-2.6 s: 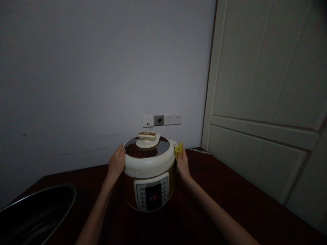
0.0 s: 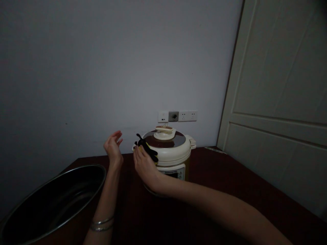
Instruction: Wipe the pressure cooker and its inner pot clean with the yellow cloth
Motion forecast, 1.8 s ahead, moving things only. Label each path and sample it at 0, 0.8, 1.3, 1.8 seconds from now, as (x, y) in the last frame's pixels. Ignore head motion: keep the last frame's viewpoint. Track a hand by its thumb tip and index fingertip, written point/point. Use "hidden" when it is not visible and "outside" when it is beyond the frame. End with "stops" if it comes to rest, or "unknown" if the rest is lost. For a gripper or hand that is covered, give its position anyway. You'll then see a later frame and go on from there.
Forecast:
yellow and black cloth: (145, 151) (188, 196) (216, 236) hidden
left hand: (116, 138)/(120, 133) (127, 143)/(133, 140) (142, 121)/(145, 119) (139, 138)/(137, 146)
right hand: (136, 162)/(132, 153) (194, 209)/(178, 200) (217, 240)/(202, 211) (196, 138)/(195, 148)

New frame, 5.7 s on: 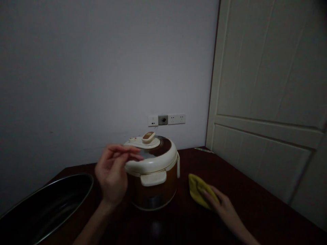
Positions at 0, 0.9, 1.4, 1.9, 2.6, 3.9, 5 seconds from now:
yellow and black cloth: (201, 191) (162, 135) (172, 138) (172, 158) (138, 181) (153, 210) (118, 150)
right hand: (205, 193)/(200, 186) (160, 135)/(158, 136) (171, 137)/(168, 142) (171, 171)/(177, 157) (135, 194)/(132, 189) (158, 203)/(158, 194) (180, 156)/(174, 158)

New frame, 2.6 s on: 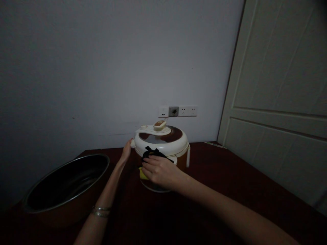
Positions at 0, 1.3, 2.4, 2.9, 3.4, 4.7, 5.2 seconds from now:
yellow and black cloth: (149, 163) (165, 186) (130, 136) (133, 151) (147, 166) (194, 158) (192, 172)
left hand: (131, 140)/(136, 140) (154, 186)/(162, 160) (135, 133)/(136, 136) (137, 152)/(133, 144) (155, 176)/(149, 161) (165, 170)/(167, 164) (163, 168)/(167, 164)
right hand: (147, 174)/(144, 170) (170, 180)/(170, 173) (189, 147)/(183, 149) (190, 146)/(183, 148) (190, 146)/(184, 147) (197, 159)/(197, 152) (192, 166)/(190, 162)

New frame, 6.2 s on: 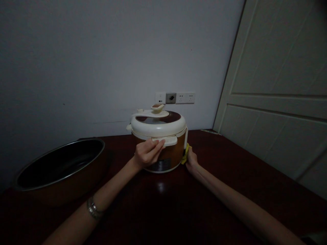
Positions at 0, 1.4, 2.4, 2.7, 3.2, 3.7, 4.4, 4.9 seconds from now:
yellow and black cloth: (185, 154) (182, 195) (141, 165) (133, 159) (145, 173) (162, 179) (176, 199) (170, 201)
left hand: (161, 148)/(166, 141) (165, 172)/(165, 167) unknown
right hand: (186, 146)/(183, 148) (178, 190)/(168, 185) (168, 181)/(165, 180) (181, 167)/(178, 165) (197, 156)/(196, 152) (188, 166)/(186, 160) (184, 198)/(177, 182) (186, 190)/(180, 191)

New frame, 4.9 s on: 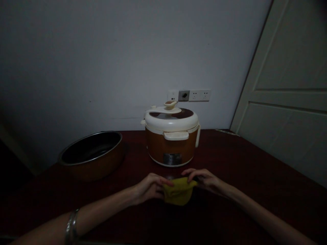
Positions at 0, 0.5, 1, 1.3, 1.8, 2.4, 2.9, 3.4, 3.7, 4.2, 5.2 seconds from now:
yellow and black cloth: (179, 191) (178, 172) (177, 171) (181, 169) (205, 161) (209, 133) (190, 163) (186, 162) (181, 157) (169, 156) (153, 157)
left hand: (167, 185)/(173, 185) (177, 171)/(174, 175) (171, 168)/(167, 168) (175, 166)/(172, 167) (204, 158)/(201, 161) (180, 125)/(180, 133) (175, 138)/(176, 139) (174, 136)/(176, 140) (172, 132)/(175, 137) (146, 123)/(151, 131) (123, 127)/(127, 133)
right hand: (195, 183)/(190, 184) (185, 170)/(187, 163) (185, 168)/(189, 166) (189, 167)/(192, 163) (208, 153)/(203, 154) (210, 136)/(214, 127) (196, 168)/(187, 164) (192, 163)/(184, 160) (187, 158)/(181, 155) (166, 162)/(162, 160) (147, 163)/(142, 156)

